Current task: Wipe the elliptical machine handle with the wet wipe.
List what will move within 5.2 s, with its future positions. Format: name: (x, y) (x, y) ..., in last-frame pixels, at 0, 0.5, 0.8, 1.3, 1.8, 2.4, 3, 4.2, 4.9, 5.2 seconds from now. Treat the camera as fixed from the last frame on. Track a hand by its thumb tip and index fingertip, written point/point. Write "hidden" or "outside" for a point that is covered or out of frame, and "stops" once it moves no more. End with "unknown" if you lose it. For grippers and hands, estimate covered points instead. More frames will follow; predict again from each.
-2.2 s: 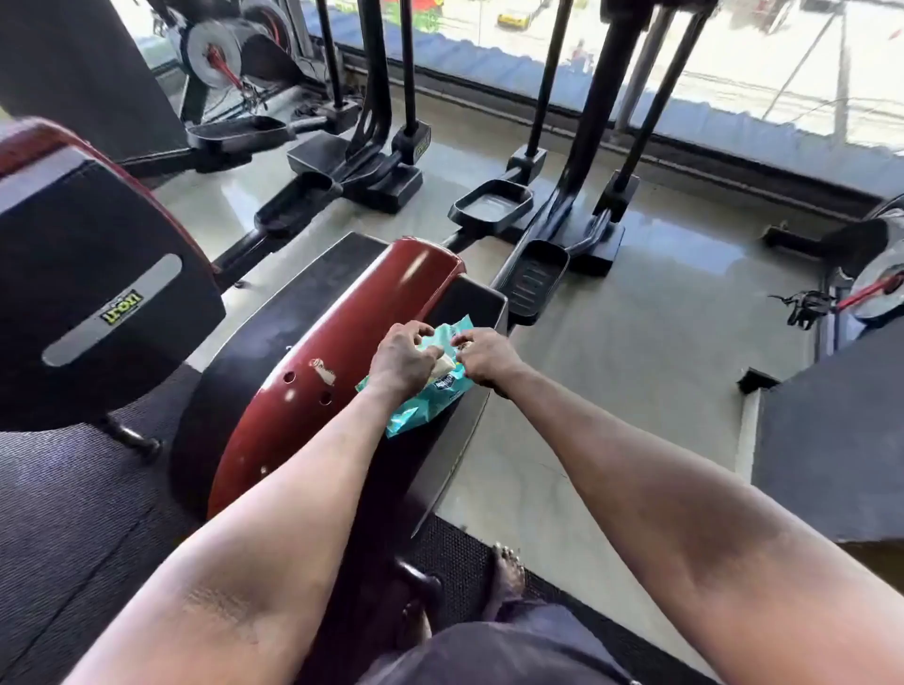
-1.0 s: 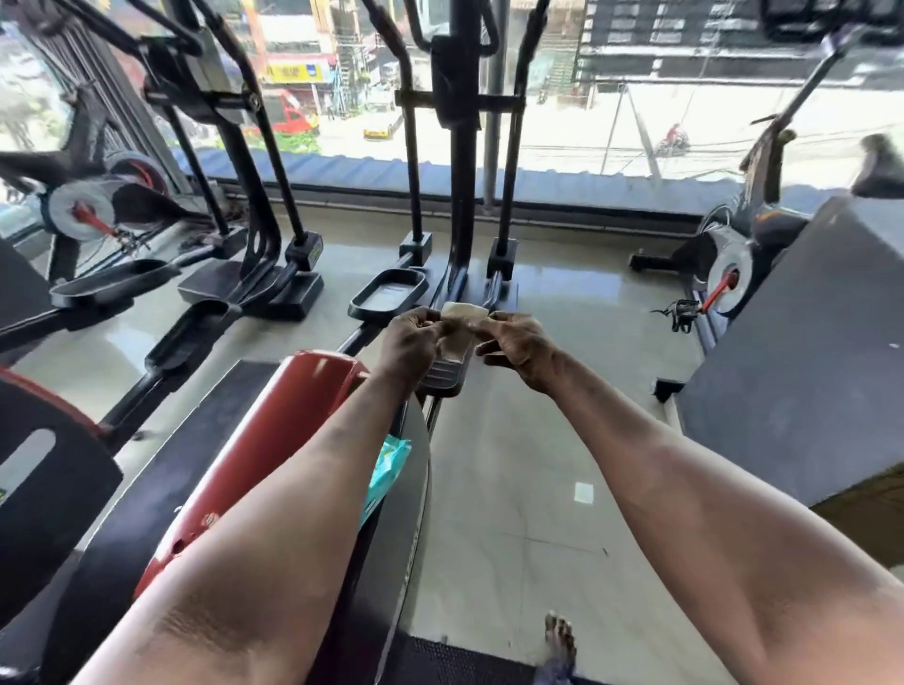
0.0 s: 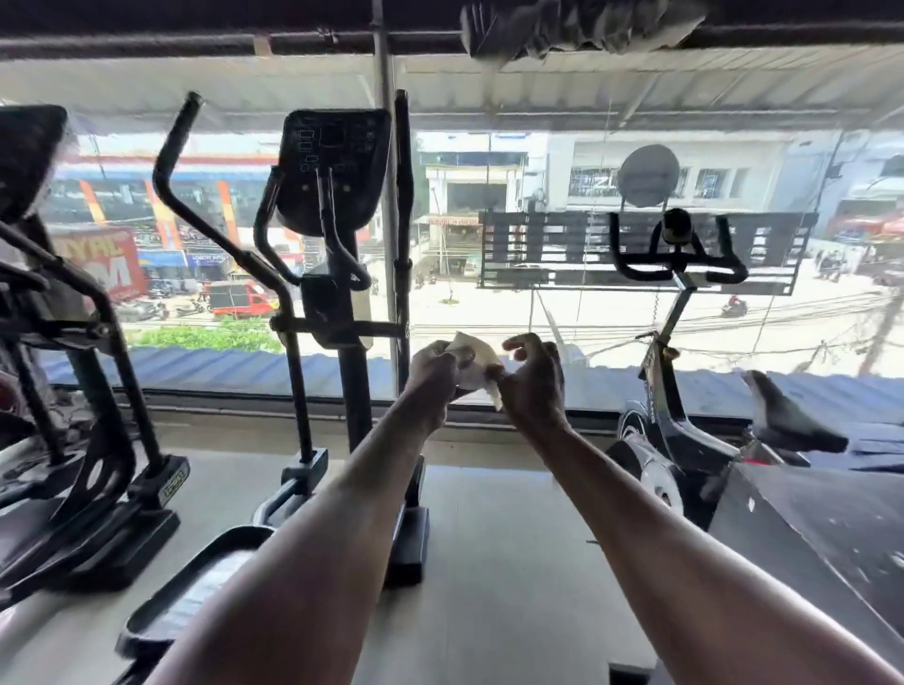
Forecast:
white wet wipe: (475, 362) (463, 234) (453, 173) (412, 125) (402, 98) (410, 101) (408, 122) (398, 123) (399, 128) (400, 142)
left hand: (466, 359)/(472, 354) (460, 232)/(464, 232) (448, 172)/(450, 170) (407, 127)/(407, 132) (398, 90)/(400, 115) (402, 93)/(402, 119) (394, 97)/(401, 122) (379, 107)/(384, 122) (373, 116)/(392, 131) (375, 125)/(394, 140)
right hand: (485, 369)/(497, 357) (462, 231)/(467, 230) (457, 169)/(457, 173) (416, 123)/(408, 123) (403, 97)/(396, 99) (412, 110)/(403, 103) (413, 122)/(405, 115) (400, 121)/(394, 129) (405, 127)/(396, 128) (401, 140)/(396, 141)

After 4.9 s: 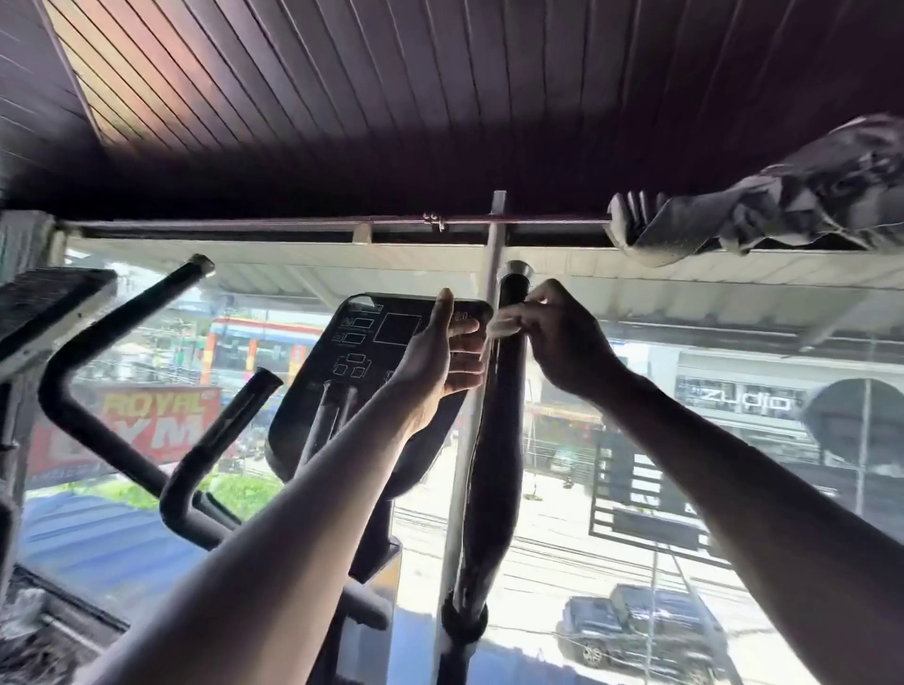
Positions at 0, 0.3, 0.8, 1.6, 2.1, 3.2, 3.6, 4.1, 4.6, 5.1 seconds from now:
white wet wipe: (503, 326) (499, 359) (486, 381) (513, 368) (476, 411) (509, 449) (470, 486) (495, 541) (466, 567) (470, 569)
left hand: (445, 296)/(485, 330) (444, 316)/(486, 351) (464, 354)/(483, 371) (500, 368)/(495, 361) (464, 370)/(470, 373) (459, 410)/(476, 423) (444, 443)/(462, 452) (427, 489)/(443, 496) (449, 569)/(449, 579) (451, 550)/(460, 546)
right hand: (518, 326)/(495, 326) (504, 354)/(491, 355) (504, 378)/(486, 368) (516, 359)/(518, 345) (474, 417)/(477, 422) (502, 481)/(494, 449) (479, 522)/(463, 497) (481, 574)/(467, 557) (487, 580)/(489, 586) (492, 553)/(484, 533)

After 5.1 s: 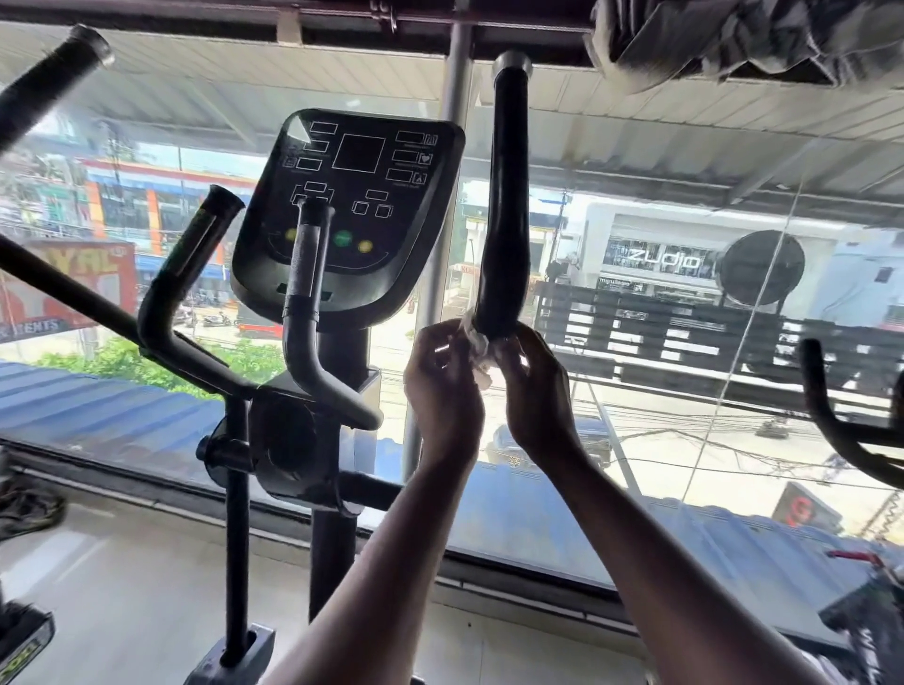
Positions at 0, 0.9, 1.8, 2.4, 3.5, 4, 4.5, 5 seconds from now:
white wet wipe: (477, 353) (466, 400) (458, 410) (453, 425) (489, 373) (493, 367) (526, 341) (487, 351)
left hand: (460, 340)/(468, 336) (456, 384)/(461, 377) (437, 413)/(448, 395) (452, 418)/(452, 417) (443, 379)/(458, 373) (460, 352)/(471, 343) (486, 338)/(478, 318) (490, 351)/(474, 348)
right hand: (498, 338)/(488, 326) (487, 372)/(473, 355) (492, 396)/(483, 351) (446, 422)/(464, 424) (484, 374)/(487, 361) (486, 375)/(491, 362) (520, 336)/(514, 331) (491, 352)/(478, 364)

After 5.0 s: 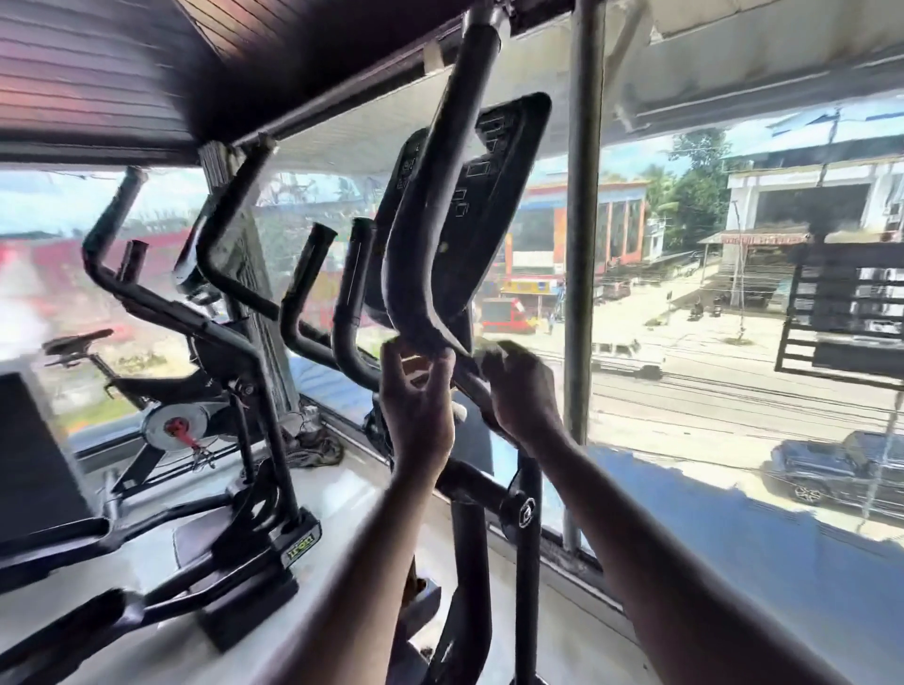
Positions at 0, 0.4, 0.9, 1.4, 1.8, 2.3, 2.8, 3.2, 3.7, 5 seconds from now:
white wet wipe: (487, 349) (491, 376) (498, 377) (475, 367) (473, 368) (457, 363) (442, 312) (450, 290) (453, 194) (452, 141)
left hand: (444, 350)/(432, 347) (464, 360)/(457, 362) (474, 367)/(473, 373) (476, 365)/(464, 373) (461, 366)/(461, 363) (432, 331)/(420, 326) (412, 309)/(401, 307) (399, 277)/(411, 249) (423, 210)/(404, 208) (483, 124)/(451, 143)
right hand: (483, 351)/(483, 363) (497, 382)/(483, 368) (503, 389)/(483, 370) (491, 382)/(458, 367) (487, 395)/(450, 352) (465, 378)/(438, 345) (456, 316)/(427, 288) (460, 293)/(443, 289) (460, 215)/(448, 202) (453, 170)/(451, 142)

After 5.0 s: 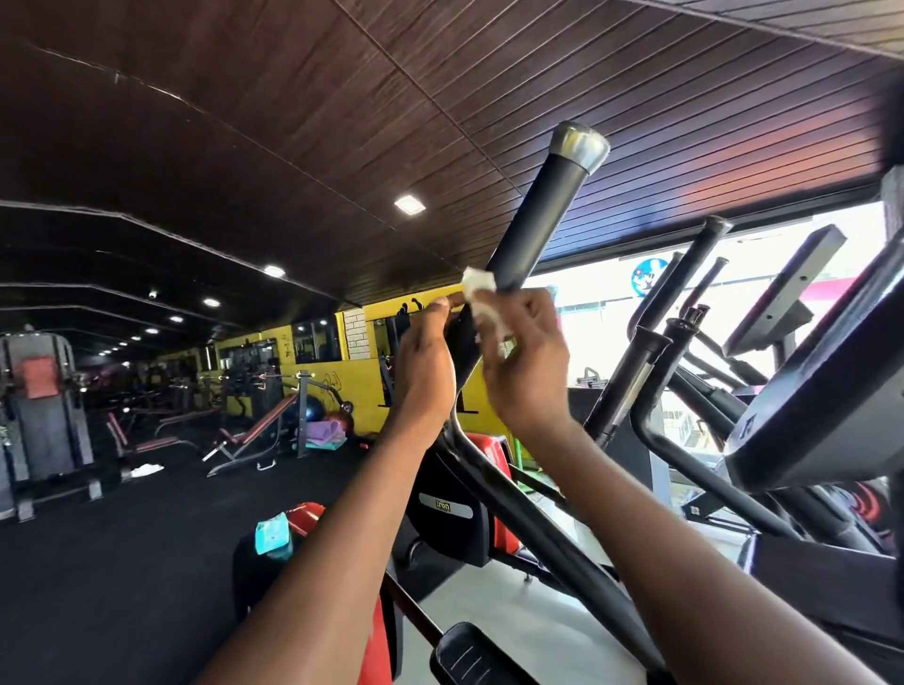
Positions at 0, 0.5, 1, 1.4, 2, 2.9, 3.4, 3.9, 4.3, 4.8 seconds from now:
white wet wipe: (484, 297) (492, 369) (517, 260) (539, 214) (533, 281) (571, 115) (546, 257) (494, 351) (464, 413) (470, 446)
left hand: (444, 296)/(479, 300) (478, 253)/(504, 275) (488, 201)/(512, 247) (502, 190)/(527, 238) (507, 150)/(548, 175) (542, 120)/(570, 149) (535, 157)/(564, 177) (503, 272)/(518, 282) (483, 297)/(486, 308) (463, 356)/(446, 340)
right hand: (485, 322)/(477, 299) (479, 359)/(472, 341) (533, 262)/(519, 244) (553, 218)/(544, 201) (516, 283)/(499, 271) (588, 122)/(567, 113) (545, 254)/(514, 248) (511, 325)/(486, 321) (470, 419)/(453, 427) (470, 442)/(483, 474)

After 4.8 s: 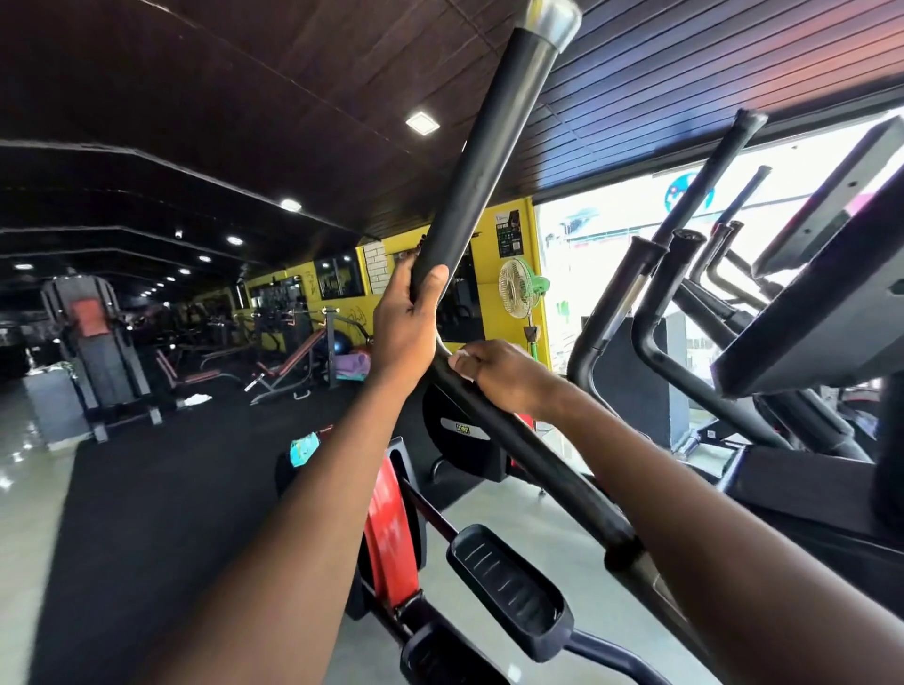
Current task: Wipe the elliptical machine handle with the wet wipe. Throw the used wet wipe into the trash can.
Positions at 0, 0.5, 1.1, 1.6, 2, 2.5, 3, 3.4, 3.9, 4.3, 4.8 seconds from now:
white wet wipe: (451, 356) (455, 334) (432, 345) (468, 372) (461, 368) (526, 421) (604, 486) (532, 515) (392, 529) (343, 497) (263, 476)
left hand: (440, 267)/(427, 253) (379, 281)/(422, 280) (415, 313)/(422, 297) (435, 351)/(426, 341) (453, 365)/(449, 358) (534, 429)/(537, 433) (551, 479)/(582, 488) (517, 497)/(537, 499) (383, 525)/(375, 516) (339, 489)/(335, 487) (258, 472)/(256, 468)
right hand: (450, 351)/(464, 382) (453, 335)/(453, 318) (445, 371)/(431, 333) (460, 383)/(471, 394) (459, 400)/(458, 362) (518, 472)/(534, 447) (591, 532)/(598, 486) (528, 526)/(517, 502) (399, 519)/(397, 514) (345, 490)/(341, 487) (264, 468)/(267, 469)

